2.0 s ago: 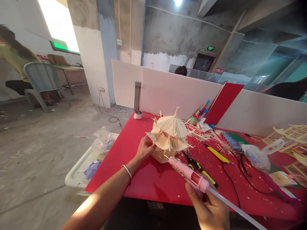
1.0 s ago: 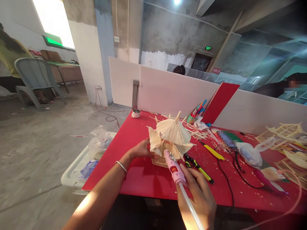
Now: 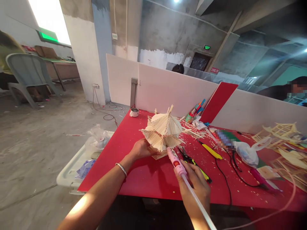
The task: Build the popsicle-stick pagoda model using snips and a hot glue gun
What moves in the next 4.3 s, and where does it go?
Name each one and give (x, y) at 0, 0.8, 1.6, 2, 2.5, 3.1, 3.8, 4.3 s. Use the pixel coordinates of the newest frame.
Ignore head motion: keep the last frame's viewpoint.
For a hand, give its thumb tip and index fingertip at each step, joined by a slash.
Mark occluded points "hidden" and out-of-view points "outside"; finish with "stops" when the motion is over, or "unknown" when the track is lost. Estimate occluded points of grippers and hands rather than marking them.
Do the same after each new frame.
pink hot glue gun: (177, 163) (194, 163) (175, 165) (178, 165) (161, 164) (159, 177) (170, 165) (166, 162)
left hand: (159, 153)/(155, 145) (164, 151)/(157, 150) (159, 154)/(156, 157) (156, 154)/(156, 155) (150, 144)/(148, 145) (151, 146)/(145, 151) (148, 140)/(148, 141) (155, 145)/(155, 139)
right hand: (180, 170)/(181, 161) (189, 170)/(193, 165) (178, 173)/(180, 164) (178, 171)/(179, 163) (169, 174)/(168, 159) (168, 186)/(169, 170) (175, 175)/(176, 164) (172, 173)/(172, 161)

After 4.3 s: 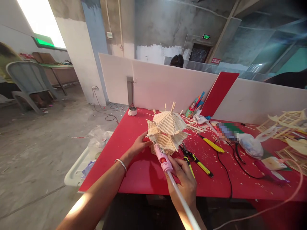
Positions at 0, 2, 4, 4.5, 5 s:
pink hot glue gun: (163, 159) (150, 160) (175, 150) (175, 145) (178, 146)
left hand: (153, 142)/(154, 136) (154, 140)/(155, 136) (153, 148)/(152, 143) stops
right hand: (169, 170)/(168, 158) (159, 167)/(156, 157) (177, 159)/(179, 149) (174, 152)/(178, 149) (179, 156)/(180, 153)

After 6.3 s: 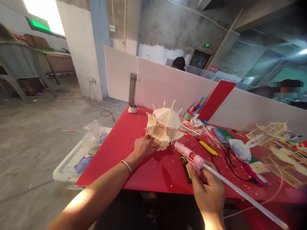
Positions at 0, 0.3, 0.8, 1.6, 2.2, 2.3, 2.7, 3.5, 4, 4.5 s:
pink hot glue gun: (190, 155) (181, 147) (174, 147) (153, 152) (162, 160) (161, 159) (163, 147) (173, 146) (170, 144) (183, 148)
left hand: (158, 145)/(154, 141) (159, 145)/(153, 144) (143, 136)/(143, 139) (146, 137)/(147, 130) (150, 141)/(150, 136) (151, 142)/(151, 139) (154, 144)/(154, 145) (154, 145)/(154, 145) (146, 138)/(148, 140) (154, 144)/(155, 144)
right hand: (190, 166)/(191, 162) (181, 156)/(182, 151) (175, 154)/(177, 146) (161, 158)/(158, 151) (168, 168)/(167, 157) (169, 168)/(168, 158) (167, 155)/(168, 147) (174, 152)/(175, 148) (171, 152)/(171, 147) (182, 156)/(184, 153)

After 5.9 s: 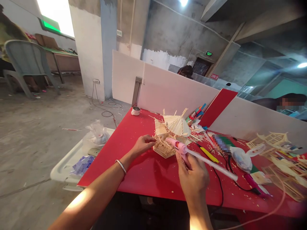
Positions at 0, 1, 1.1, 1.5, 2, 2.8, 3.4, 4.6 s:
pink hot glue gun: (177, 146) (181, 152) (178, 151) (174, 150) (188, 157) (194, 156) (178, 149) (187, 152)
left hand: (156, 143)/(157, 143) (158, 146)/(158, 144) (156, 144)/(157, 143) (157, 146)/(157, 137) (157, 146)/(157, 139) (159, 147)/(159, 142) (160, 149)/(161, 145) (159, 146)/(161, 146)
right hand: (179, 153)/(180, 149) (181, 161)/(182, 157) (180, 161)/(181, 155) (177, 160)/(178, 153) (188, 163)/(190, 158) (196, 165)/(196, 161) (183, 157)/(183, 148) (189, 160)/(190, 156)

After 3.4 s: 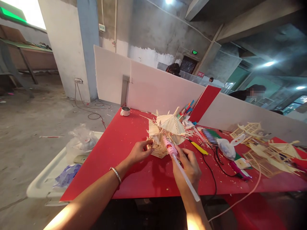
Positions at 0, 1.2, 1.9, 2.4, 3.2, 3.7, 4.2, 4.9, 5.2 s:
pink hot glue gun: (170, 148) (180, 149) (172, 150) (158, 155) (158, 156) (173, 156) (167, 163) (169, 165) (169, 170)
left hand: (153, 149)/(154, 144) (152, 146)/(154, 146) (150, 146)/(153, 141) (153, 148)/(156, 145) (154, 150)/(157, 148) (154, 153)/(156, 153) (149, 147)/(151, 143) (144, 149)/(152, 142) (146, 149)/(153, 143)
right hand: (176, 155)/(175, 146) (181, 157)/(183, 153) (174, 160)/(176, 152) (167, 162)/(164, 153) (167, 164)/(164, 155) (176, 165)/(177, 158) (174, 172)/(173, 162) (176, 172)/(174, 164) (175, 176)/(173, 168)

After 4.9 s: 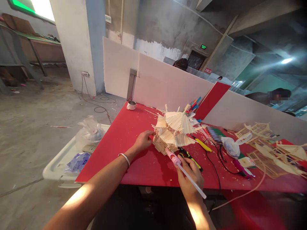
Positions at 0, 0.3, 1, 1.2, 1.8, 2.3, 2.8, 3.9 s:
pink hot glue gun: (173, 158) (173, 162) (171, 150) (172, 149) (176, 153) (182, 151) (166, 149) (174, 146)
wooden stick pagoda with two-tier roof: (173, 131) (175, 132) (174, 130) (173, 129) (173, 130) (171, 126) (173, 126) (165, 122)
left hand: (149, 141)/(157, 135) (151, 142)/(158, 137) (156, 143)/(160, 144) (156, 142)/(159, 143) (155, 141)/(157, 141) (158, 138)/(158, 135) (160, 135)/(160, 136) (157, 134)/(155, 138)
right hand: (180, 164)/(178, 157) (179, 168)/(177, 160) (172, 157)/(172, 152) (172, 155)/(173, 150) (175, 159)/(174, 153) (182, 157)/(181, 152) (173, 154)/(170, 147) (181, 151)/(178, 144)

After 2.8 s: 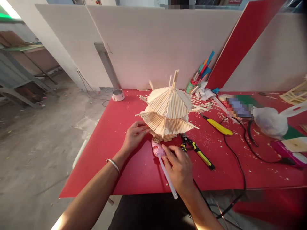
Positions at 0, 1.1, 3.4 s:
pink hot glue gun: (157, 149) (169, 142) (168, 137)
wooden stick pagoda with two-tier roof: (166, 114) (157, 109) hidden
left hand: (149, 130)/(151, 130) (147, 129)/(145, 133) unknown
right hand: (166, 154)/(162, 145) (180, 146)/(175, 138) (175, 134)/(169, 133)

